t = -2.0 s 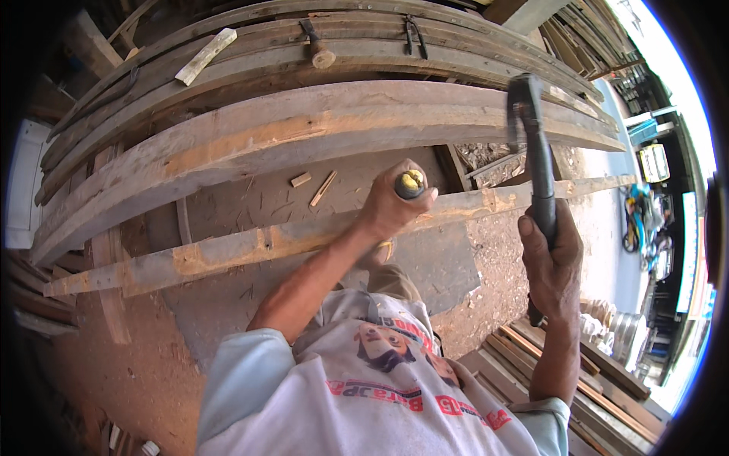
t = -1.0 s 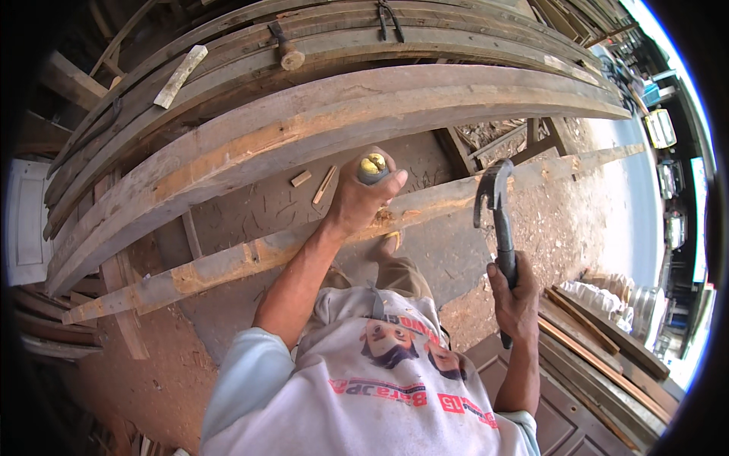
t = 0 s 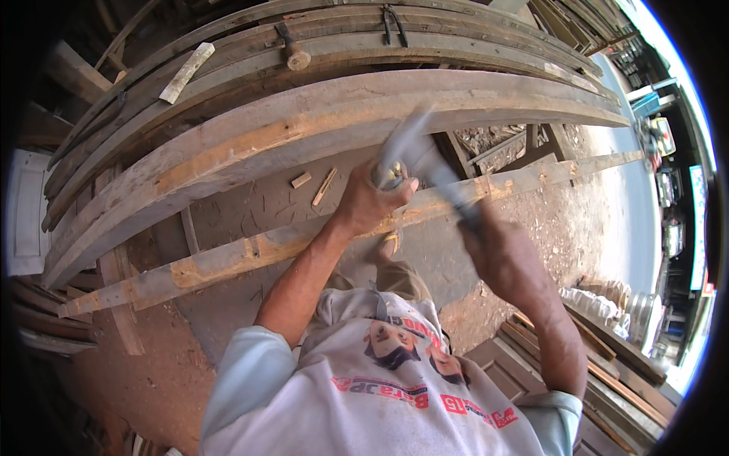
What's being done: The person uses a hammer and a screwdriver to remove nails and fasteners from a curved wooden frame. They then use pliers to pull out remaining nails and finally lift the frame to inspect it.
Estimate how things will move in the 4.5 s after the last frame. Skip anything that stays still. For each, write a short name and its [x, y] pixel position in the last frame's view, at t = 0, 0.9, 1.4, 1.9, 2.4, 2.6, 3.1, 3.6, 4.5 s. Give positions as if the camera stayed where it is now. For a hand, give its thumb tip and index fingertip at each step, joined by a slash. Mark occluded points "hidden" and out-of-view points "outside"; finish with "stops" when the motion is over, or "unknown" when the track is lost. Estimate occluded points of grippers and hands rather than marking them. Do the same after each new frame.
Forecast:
claw hammer: [447, 185] [642, 173] [608, 186] [448, 209] [429, 231] [433, 231] [443, 249] [429, 248] [430, 249]
yellow and gray screwdriver: [390, 176] [392, 185] [396, 189] [377, 195] [371, 190] [399, 182] [375, 189] [357, 190] [356, 185]
left hand: [412, 188]/[398, 184] [419, 199]/[405, 193] [419, 203]/[403, 195] [405, 209]/[392, 206] [398, 195]/[389, 194] [423, 190]/[411, 193] [400, 193]/[391, 185] [382, 180]/[376, 187] [382, 174]/[374, 183]
right hand: [465, 231]/[476, 222] [596, 213]/[592, 204] [570, 212]/[571, 201] [455, 265]/[467, 256] [419, 263]/[425, 269] [420, 262]/[424, 271] [429, 268]/[429, 271] [422, 266]/[428, 270] [421, 269]/[426, 273]

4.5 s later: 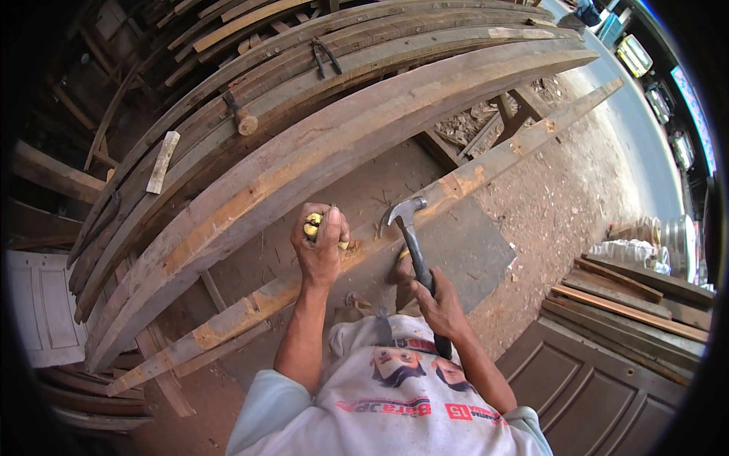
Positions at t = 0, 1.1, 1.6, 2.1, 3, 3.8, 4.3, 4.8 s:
claw hammer: [418, 260] [532, 147] [626, 157] [585, 169] [449, 255] [464, 266] [439, 279] [428, 287]
yellow and gray screwdriver: [314, 227] [346, 221] [357, 222] [363, 223] [374, 210] [332, 249] [373, 221] [292, 260]
left hand: [334, 209]/[332, 218] [378, 226]/[364, 225] [386, 229]/[370, 225] [388, 228]/[372, 226] [394, 202]/[385, 202] [364, 244]/[349, 239] [385, 235]/[370, 211] [318, 269]/[290, 236]
right hand: [412, 282]/[422, 283] [479, 243]/[477, 208] [558, 243]/[549, 193] [519, 251]/[522, 234] [442, 273]/[454, 279] [455, 284]/[458, 291] [436, 298]/[442, 305] [429, 311]/[436, 310]

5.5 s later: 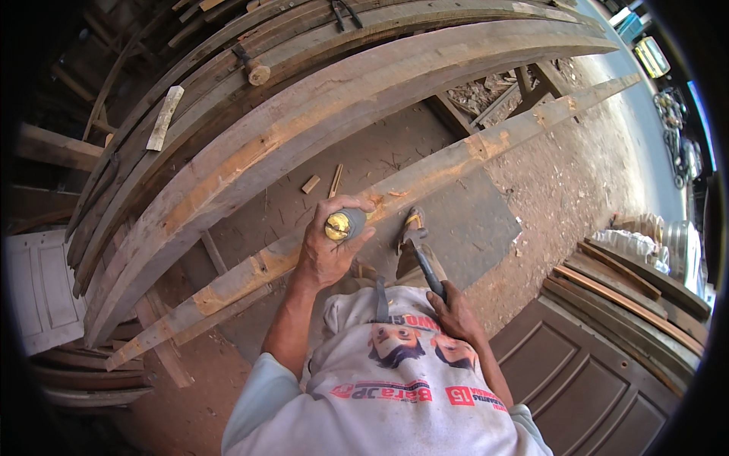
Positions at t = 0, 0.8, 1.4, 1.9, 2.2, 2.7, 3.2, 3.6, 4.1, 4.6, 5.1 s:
claw hammer: [427, 270] [437, 270] [418, 265] [437, 247] [638, 365] [488, 236] [459, 234] [462, 231] [433, 261] [464, 245] [477, 251]
yellow and gray screwdriver: [346, 223] [389, 271] [391, 247] [393, 226] [395, 213] [385, 222] [338, 227] [382, 220] [389, 212] [414, 207] [415, 205]
left hand: [373, 231]/[356, 205] [389, 266]/[402, 256] [384, 240]/[385, 210] [391, 226]/[398, 198] [395, 227]/[398, 200] [412, 233]/[403, 197] [347, 229]/[332, 208] [409, 219]/[395, 208] [416, 220]/[402, 210] [432, 209]/[418, 201] [431, 212]/[418, 201]
right hand: [431, 294]/[440, 291] [440, 297]/[448, 294] [434, 300]/[447, 276] [450, 281]/[463, 267] [592, 359]/[592, 314] [470, 265]/[482, 262] [454, 251]/[458, 254] [455, 253]/[461, 258] [444, 290]/[459, 277] [481, 281]/[491, 276] [473, 288]/[484, 282]

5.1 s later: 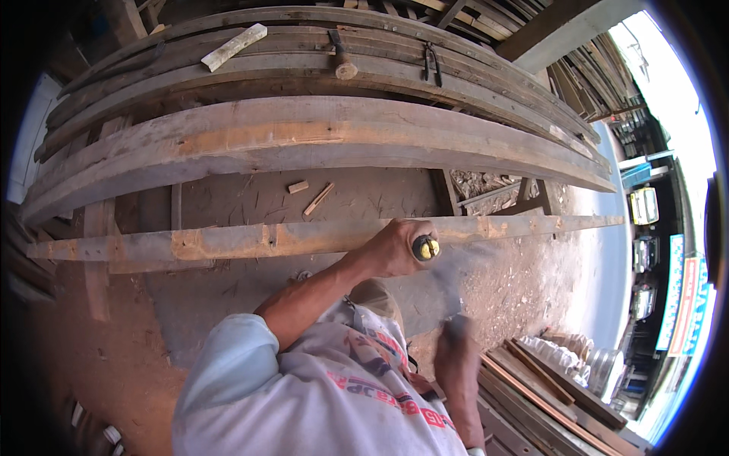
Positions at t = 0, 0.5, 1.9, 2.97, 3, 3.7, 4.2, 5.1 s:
claw hammer: [454, 302] [551, 360] [470, 216] [474, 136] [473, 131] [449, 88] [453, 83] [453, 83]
yellow and gray screwdriver: [425, 247] [416, 245] [356, 239] [362, 61] [361, 62] [350, 49] stops
black pincer pliers: [432, 63] [432, 63] [432, 63] [432, 63] [432, 63] [432, 63] [428, 60] [463, 142]
left hand: [436, 257]/[430, 245] [430, 261]/[422, 246] [358, 251]/[360, 230] [370, 68]/[350, 55] [371, 70]/[350, 55] [379, 63]/[343, 50] [388, 163]/[358, 139] [358, 213]/[334, 200]
right hand: [443, 330]/[451, 329] [526, 327]/[526, 324] [458, 215]/[460, 212] [470, 132]/[467, 135] [469, 126]/[466, 128] [422, 78]/[408, 67] [428, 67]/[419, 55] [475, 119]/[455, 114]

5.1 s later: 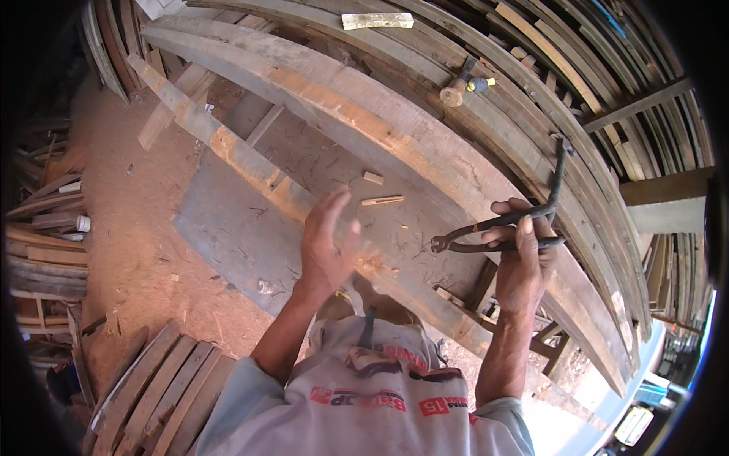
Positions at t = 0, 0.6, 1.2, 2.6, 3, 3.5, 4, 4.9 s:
black pincer pliers: [492, 231] [420, 289] [384, 267] [347, 267] [319, 255] [319, 227] [384, 238] [389, 238]
left hand: [358, 221]/[349, 195] [405, 336]/[414, 310] [331, 266]/[330, 245] [348, 258]/[346, 235] [321, 240]/[328, 219] [259, 177]/[290, 160] [374, 157]/[393, 151] [413, 188]/[409, 149]
right hand: [526, 219]/[514, 201] [453, 292]/[470, 234] [402, 274]/[401, 202] [328, 286]/[326, 258] [311, 274]/[309, 243] [290, 208]/[304, 193] [392, 184]/[369, 176] [402, 190]/[386, 184]

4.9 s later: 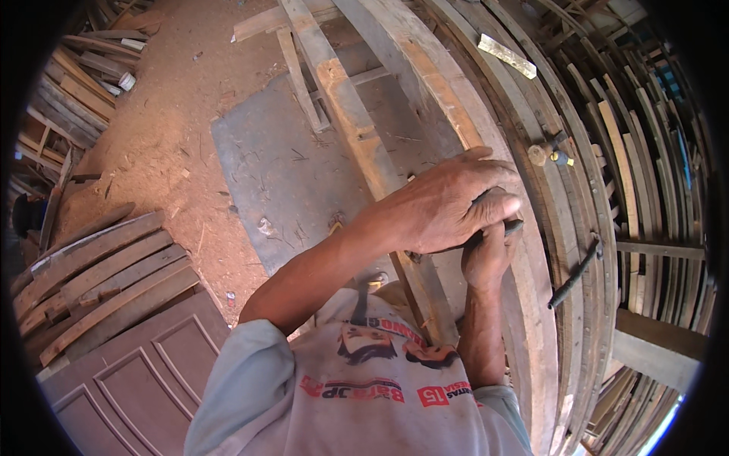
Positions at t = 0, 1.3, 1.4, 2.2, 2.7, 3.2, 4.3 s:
black pincer pliers: [467, 237] [412, 226] [406, 219] [453, 253] [447, 266] [434, 273] [422, 248]
left hand: [515, 207]/[516, 177] [455, 156]/[445, 155] [415, 126]/[410, 136] [483, 174]/[487, 187] [469, 192]/[476, 195] [453, 216]/[468, 195] [443, 252]/[440, 226]
right hand: [488, 205]/[474, 193] [403, 170]/[411, 142] [378, 162]/[381, 148] [467, 236]/[469, 178] [455, 253]/[463, 193] [441, 258]/[444, 210] [394, 249]/[401, 218]

